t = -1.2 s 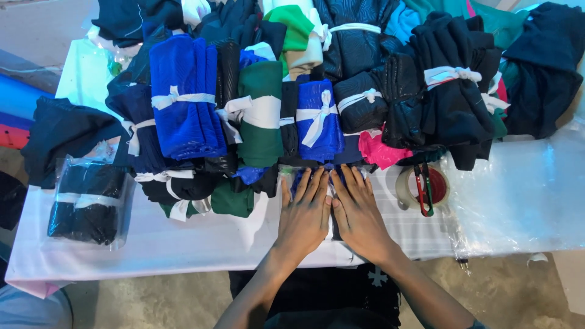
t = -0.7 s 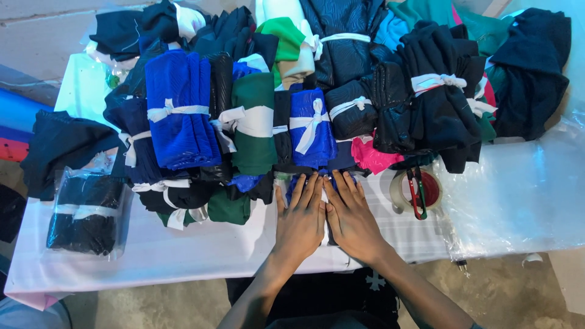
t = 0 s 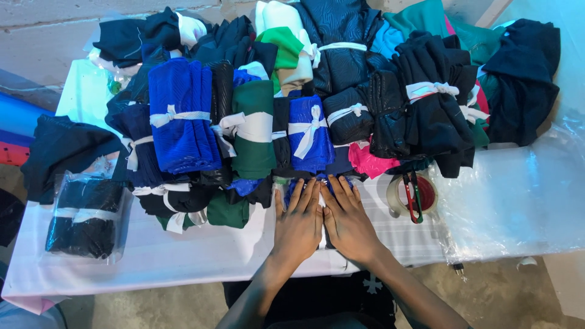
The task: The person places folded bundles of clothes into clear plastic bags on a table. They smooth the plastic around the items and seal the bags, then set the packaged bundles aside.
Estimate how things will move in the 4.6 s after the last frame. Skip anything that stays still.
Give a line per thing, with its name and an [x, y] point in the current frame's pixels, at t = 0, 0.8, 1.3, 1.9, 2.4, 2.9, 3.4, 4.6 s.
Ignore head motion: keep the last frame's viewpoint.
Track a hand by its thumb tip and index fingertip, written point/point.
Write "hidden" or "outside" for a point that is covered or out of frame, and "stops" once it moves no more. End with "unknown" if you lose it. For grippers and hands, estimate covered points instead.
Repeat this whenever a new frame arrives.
clear bag of blue and black clothes: [323, 214] [320, 218] [319, 218] [320, 214] [319, 215] [270, 216] [71, 237] [34, 219]
left hand: [316, 208]/[318, 185] [294, 202]/[269, 196] [310, 212]/[282, 205] [308, 212]/[281, 200] [310, 207]/[284, 189] [252, 232]/[217, 209] [73, 253]/[52, 254] [36, 226]/[4, 262]
right hand: [326, 209]/[320, 188] [345, 209]/[364, 194] [340, 208]/[349, 196] [343, 216]/[363, 182] [347, 210]/[352, 186] [304, 210]/[311, 175] [62, 229]/[54, 175] [45, 199]/[49, 161]

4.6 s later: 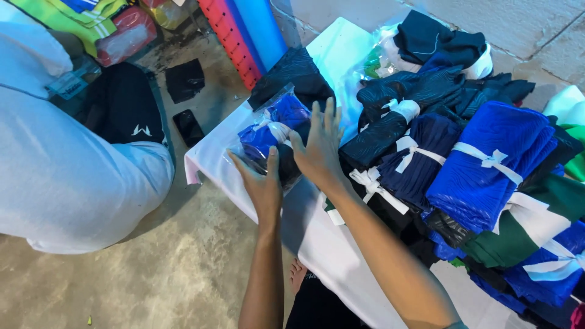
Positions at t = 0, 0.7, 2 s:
clear bag of blue and black clothes: [276, 139] [273, 139] [259, 136]
left hand: [278, 148]/[229, 150] [280, 149]/[233, 153] [259, 144]/[207, 148]
right hand: [293, 130]/[313, 102] [281, 123]/[304, 113] [279, 121]/[294, 110]

